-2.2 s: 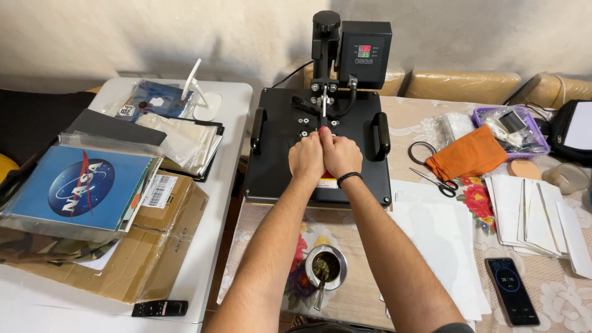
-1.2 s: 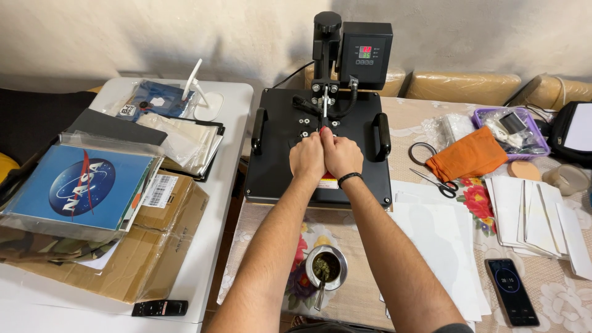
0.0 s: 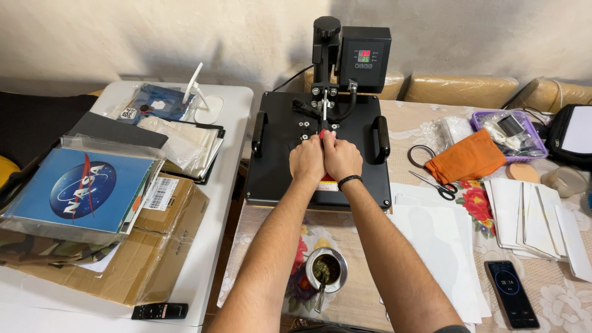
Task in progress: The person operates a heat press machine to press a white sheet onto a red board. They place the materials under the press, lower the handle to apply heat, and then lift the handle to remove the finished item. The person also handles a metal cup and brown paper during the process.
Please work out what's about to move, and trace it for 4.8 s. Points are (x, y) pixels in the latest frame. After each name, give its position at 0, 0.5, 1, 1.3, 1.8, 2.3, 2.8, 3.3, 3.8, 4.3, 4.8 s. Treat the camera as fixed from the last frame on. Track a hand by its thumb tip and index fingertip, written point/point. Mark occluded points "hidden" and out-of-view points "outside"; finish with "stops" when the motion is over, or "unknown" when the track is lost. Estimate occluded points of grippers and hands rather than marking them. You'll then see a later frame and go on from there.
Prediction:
metal mate cup with straw: (326, 270) (326, 270) (326, 270) (326, 270) (325, 270) (350, 271) (374, 295) (374, 291) (372, 285) (325, 275) (323, 276)
left hand: (320, 144)/(321, 149) (323, 140)/(322, 148) (333, 137)/(318, 149) stops
right hand: (322, 131)/(323, 155) (320, 132)/(322, 153) (349, 206)/(355, 180) (330, 308)/(343, 250) (319, 294)/(336, 248) (344, 318)/(375, 234) (437, 322)/(418, 258) (430, 312)/(412, 252) (423, 319)/(401, 252) (320, 298)/(337, 256) (322, 298)/(332, 258)

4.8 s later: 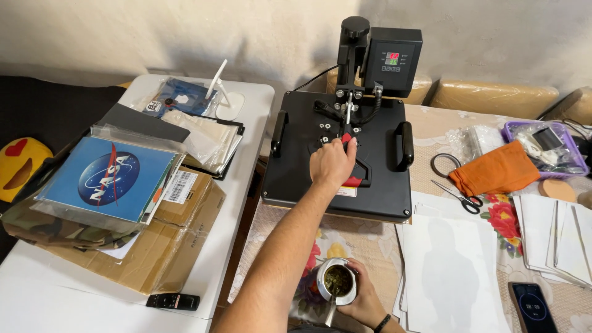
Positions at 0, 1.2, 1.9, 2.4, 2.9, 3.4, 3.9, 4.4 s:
metal mate cup with straw: (337, 281) (337, 286) (457, 299) outside outside outside stops
black heat press top with red lever handle: (340, 148) (348, 151) (355, 147) (362, 144) (362, 145) (348, 140) (337, 137) (329, 133)
left hand: (353, 139)/(340, 157) (354, 143)/(339, 159) (349, 141)/(331, 157) (347, 137)/(330, 160) (348, 138)/(331, 159) (349, 137)/(335, 152) (347, 140)/(337, 156) (292, 107)/(278, 111)
right hand: (333, 303)/(346, 263) (348, 332)/(345, 261) (455, 322)/(484, 276) outside outside (400, 228)/(389, 214) (329, 187)/(345, 179) (327, 173)/(332, 175)

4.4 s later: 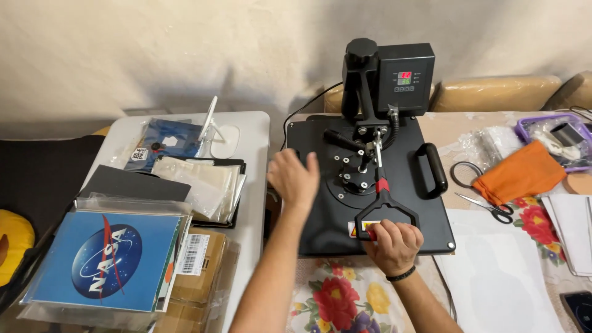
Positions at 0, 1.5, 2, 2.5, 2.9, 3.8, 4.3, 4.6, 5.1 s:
black heat press top with red lever handle: (363, 179) (363, 178) (364, 178) (362, 180) (385, 186) (431, 129) stops
left hand: (311, 153)/(295, 157) (302, 165)/(285, 152) (301, 163)/(286, 148) (303, 162)/(287, 149) (325, 176)/(311, 169) (455, 155)/(420, 171) (402, 215)/(396, 201) (307, 263)/(301, 258) (294, 258)/(293, 257)
right hand: (370, 228)/(375, 229) (370, 151)/(409, 139) (349, 24)/(382, 38) (344, 25)/(377, 40) unknown

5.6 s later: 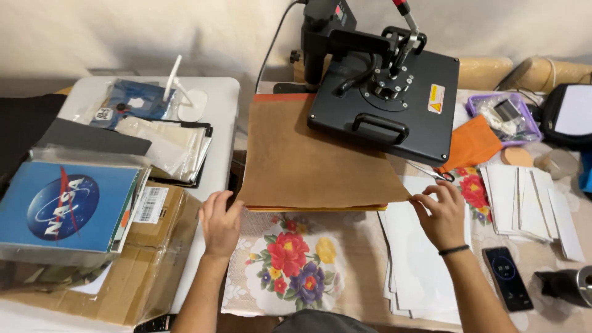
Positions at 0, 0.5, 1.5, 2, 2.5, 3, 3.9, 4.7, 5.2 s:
glossy brown paper: (313, 159) (379, 246) (318, 249) (317, 259) (314, 272) stops
white sheet: hidden (314, 152) (314, 152) (314, 152) (316, 152) (307, 147) (269, 142) outside outside
left hand: (239, 207)/(242, 207) (166, 205)/(166, 212) (245, 275)/(247, 273) (239, 290)/(248, 285) (246, 184)/(243, 182) (244, 152)/(244, 158) (236, 153)/(236, 155) outside outside
right hand: (413, 199)/(415, 201) (578, 187)/(580, 178) (396, 278)/(397, 273) (396, 285)/(388, 275) (357, 169)/(364, 166) (334, 158)/(347, 158) (298, 167)/(306, 169) (264, 330)/(259, 331) outside

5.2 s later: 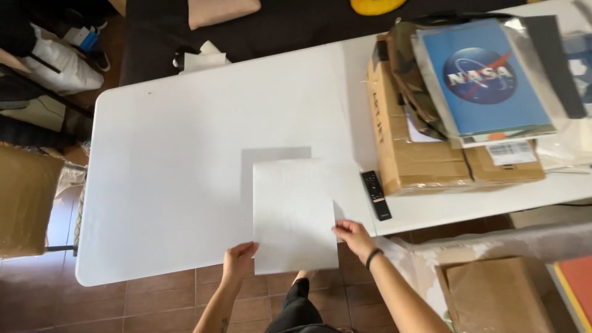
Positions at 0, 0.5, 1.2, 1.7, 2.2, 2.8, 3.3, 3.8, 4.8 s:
white sheet: (294, 216) (284, 183) (303, 163) (303, 163) (303, 163) (303, 163) (303, 163) (303, 163) hidden
left hand: (256, 244)/(257, 244) (252, 209)/(253, 212) (326, 227)/(330, 215) outside outside outside outside (575, 314)/(565, 308) outside
right hand: (332, 229)/(331, 224) (319, 192)/(321, 189) outside outside outside outside outside outside outside

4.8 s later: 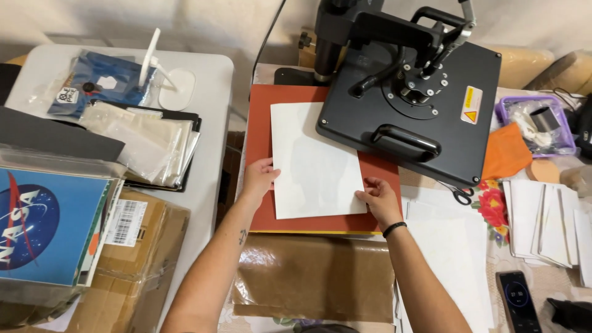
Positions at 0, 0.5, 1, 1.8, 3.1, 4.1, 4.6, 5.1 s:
glossy brown paper: (314, 277) (314, 277) (316, 275) (324, 288) (313, 249) (323, 185) (317, 170) (315, 171)
left hand: (280, 170)/(272, 160) (271, 221)/(270, 222) (251, 317)/(251, 290) (236, 263)/(228, 256) (238, 182)/(235, 180) (251, 97)/(248, 94) (255, 99)/(246, 96) (245, 171)/(241, 171)
right hand: (357, 192)/(370, 181) (384, 245)/(391, 231) (383, 320)/(373, 302) (434, 256)/(440, 248) (366, 306)/(388, 286) (411, 239)/(420, 254) (406, 223)/(406, 229) (402, 191)/(403, 193)

